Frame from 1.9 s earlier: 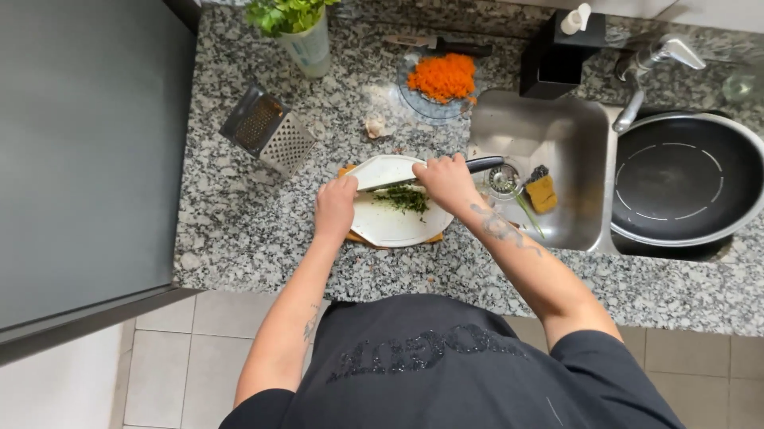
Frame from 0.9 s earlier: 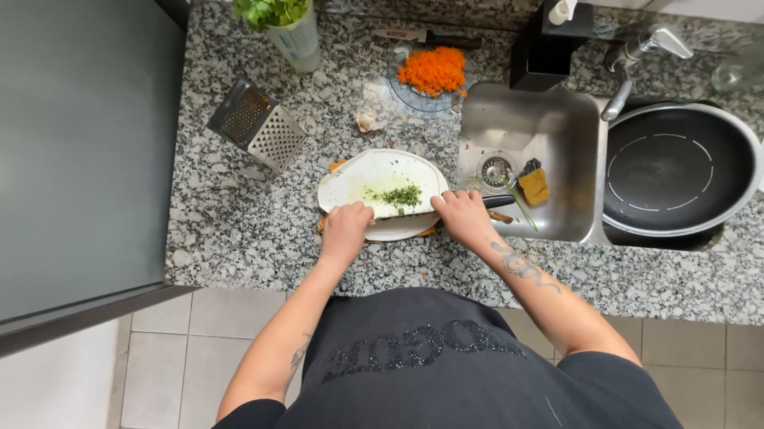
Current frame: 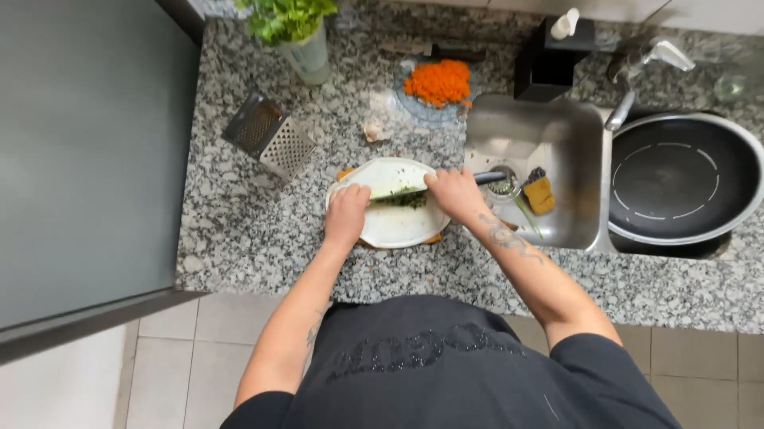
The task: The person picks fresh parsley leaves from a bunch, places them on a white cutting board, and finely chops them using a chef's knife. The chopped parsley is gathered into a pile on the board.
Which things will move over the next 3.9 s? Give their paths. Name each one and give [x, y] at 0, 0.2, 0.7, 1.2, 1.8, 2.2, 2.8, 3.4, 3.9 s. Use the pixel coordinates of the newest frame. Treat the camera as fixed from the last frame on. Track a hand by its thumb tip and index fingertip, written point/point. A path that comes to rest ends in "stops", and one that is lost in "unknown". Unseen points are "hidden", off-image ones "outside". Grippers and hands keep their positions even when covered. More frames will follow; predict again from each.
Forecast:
chef's knife with black handle: [430, 188] [429, 185] [425, 176] [432, 174] [432, 209] [434, 210] [431, 200] [427, 192] [423, 186]
right hand: [430, 185]/[430, 185] [425, 188]/[429, 181] [420, 177]/[424, 173] [427, 177]/[433, 172] [427, 207]/[433, 209] [430, 211]/[437, 212] [424, 198]/[429, 197] [425, 191]/[426, 191] [417, 186]/[422, 185]

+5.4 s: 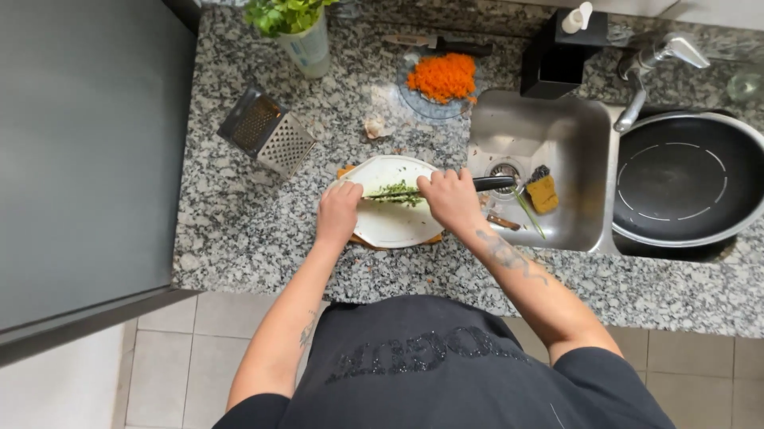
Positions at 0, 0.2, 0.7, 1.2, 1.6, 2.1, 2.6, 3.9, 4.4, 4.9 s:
chef's knife with black handle: [432, 192] [431, 189] [432, 181] [425, 178] [424, 185] [437, 200] [434, 191] [423, 183] [437, 196] [437, 185]

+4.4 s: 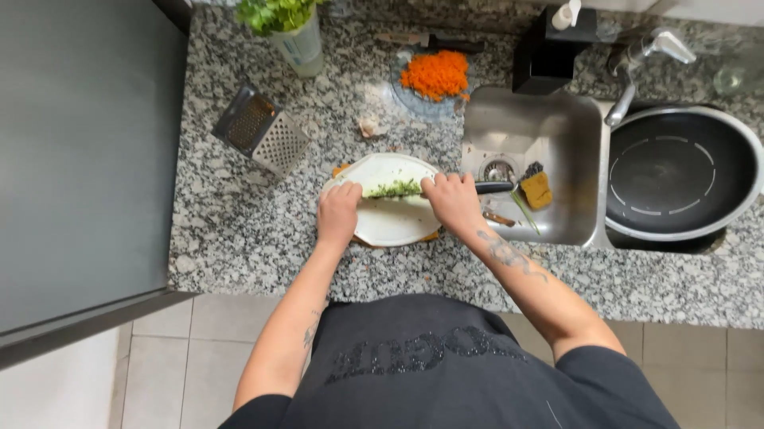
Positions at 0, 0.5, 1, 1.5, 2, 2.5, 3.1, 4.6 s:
chef's knife with black handle: [432, 193] [432, 182] [427, 174] [424, 170] [427, 173] [430, 204] [432, 191] [422, 184]
right hand: [425, 191]/[430, 191] [424, 183]/[428, 181] [418, 178]/[421, 172] [413, 174]/[418, 168] [426, 174]/[427, 171] [429, 204]/[435, 203] [427, 190]/[431, 190] [416, 187]/[420, 182]

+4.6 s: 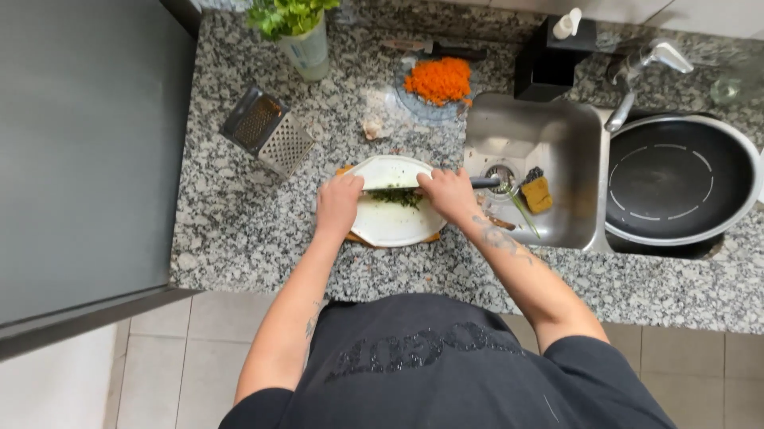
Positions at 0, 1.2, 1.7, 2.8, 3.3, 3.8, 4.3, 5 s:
chef's knife with black handle: [425, 186] [429, 195] [424, 188] [434, 209] [463, 212] [476, 220] [441, 247] [342, 293]
left hand: [363, 191]/[355, 194] [363, 189]/[360, 199] [362, 190]/[355, 195] [421, 227]/[444, 198] [399, 226]/[412, 192] [387, 221]/[387, 187] [375, 255]/[376, 220] [264, 296]/[257, 262]
right hand: [419, 188]/[422, 183] [429, 193]/[428, 192] [420, 190]/[419, 185] [454, 227]/[461, 209] [481, 232]/[491, 215] [501, 246]/[509, 234] [467, 275]/[467, 278] [365, 307]/[368, 321]

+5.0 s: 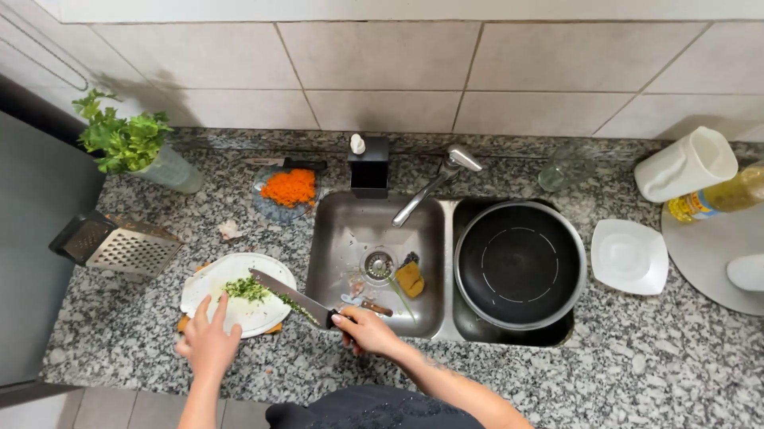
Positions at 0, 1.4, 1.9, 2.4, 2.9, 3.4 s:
chef's knife with black handle: [310, 306] [388, 252] [403, 254] [416, 238] [436, 231] [442, 244]
chopped parsley: [246, 288] [349, 202] [352, 208] [349, 208] [354, 207] [358, 207]
left hand: [235, 325]/[224, 292] [333, 244]/[362, 213] [354, 248]/[355, 202] [342, 260]/[341, 220] [339, 226]/[345, 209] [339, 212]/[343, 208]
right hand: [335, 316]/[340, 330] [410, 256]/[406, 277] [428, 273]/[434, 265] [437, 259]/[443, 244] [463, 258]/[470, 244] [467, 268]/[475, 256]

